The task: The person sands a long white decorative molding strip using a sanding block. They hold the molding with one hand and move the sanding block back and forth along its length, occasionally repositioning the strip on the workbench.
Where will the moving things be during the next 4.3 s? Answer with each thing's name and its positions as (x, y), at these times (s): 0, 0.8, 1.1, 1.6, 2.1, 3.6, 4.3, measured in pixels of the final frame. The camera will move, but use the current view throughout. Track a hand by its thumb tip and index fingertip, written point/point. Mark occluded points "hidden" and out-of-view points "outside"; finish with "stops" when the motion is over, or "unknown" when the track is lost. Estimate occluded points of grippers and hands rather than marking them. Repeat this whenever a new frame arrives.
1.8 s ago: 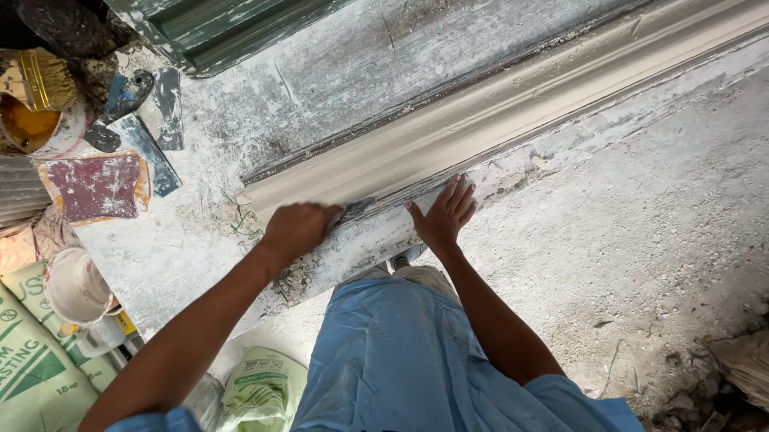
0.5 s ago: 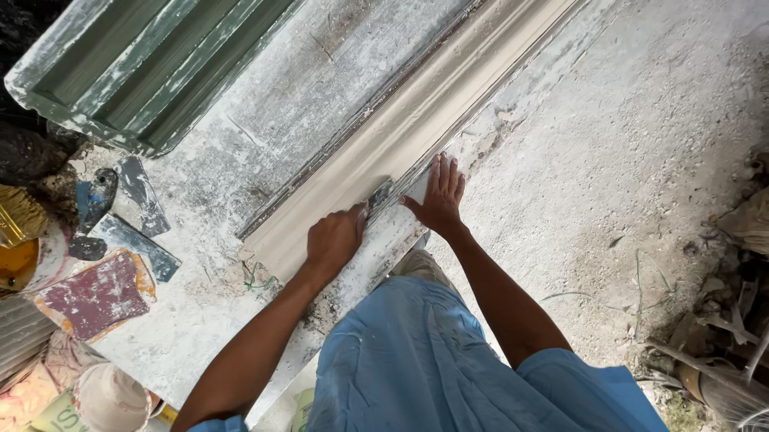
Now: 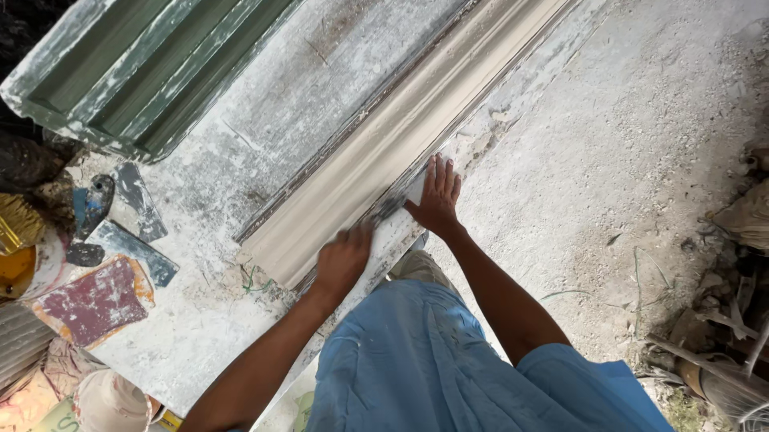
small metal scraper: (381, 212) (410, 182) (423, 178) (428, 170) (445, 152) (350, 231) (368, 229)
left hand: (358, 249)/(361, 228) (382, 221)/(387, 203) (394, 211)/(395, 195) (412, 192)/(413, 175) (426, 176)/(422, 166) (342, 247)/(342, 232) (349, 255)/(360, 230)

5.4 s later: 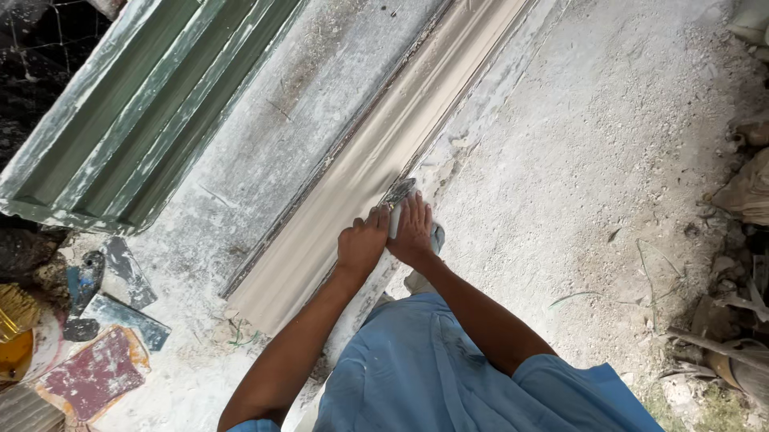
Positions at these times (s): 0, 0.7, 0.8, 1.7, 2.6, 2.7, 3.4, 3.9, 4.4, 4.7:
small metal scraper: (396, 194) (433, 137) (418, 150) (406, 153) (419, 140) (418, 147) (440, 116) (461, 90) (488, 62) (445, 144)
left hand: (371, 233)/(376, 211) (407, 172)/(413, 148) (403, 180)/(410, 153) (395, 169)/(393, 157) (406, 163)/(401, 153) (411, 167)/(405, 157) (430, 138)/(433, 122) (451, 107)/(448, 104) (480, 76)/(474, 76) (417, 178)/(436, 144)
right hand: (380, 233)/(408, 197) (482, 113)/(505, 81) (474, 114)/(505, 70) (459, 118)/(490, 74) (462, 116)/(493, 70) (462, 116)/(493, 70) (464, 114)/(496, 69) (468, 112)/(496, 69) stops

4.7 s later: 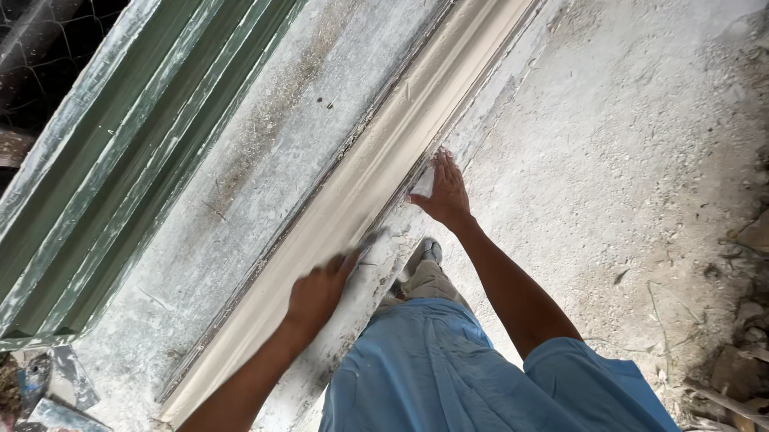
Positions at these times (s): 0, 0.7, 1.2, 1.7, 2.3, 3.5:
small metal scraper: (364, 244) (362, 242) (421, 137) (437, 131) (448, 129) (463, 96)
left hand: (332, 282)/(353, 245) (335, 268)/(342, 243) (399, 149)/(401, 142) (414, 157)/(424, 134) (431, 147)/(433, 140) (450, 124)/(451, 117)
right hand: (408, 198)/(438, 154) (410, 191)/(442, 152) (423, 172)/(441, 133) (481, 106)/(510, 63) (481, 111)/(508, 61) (479, 116)/(508, 69)

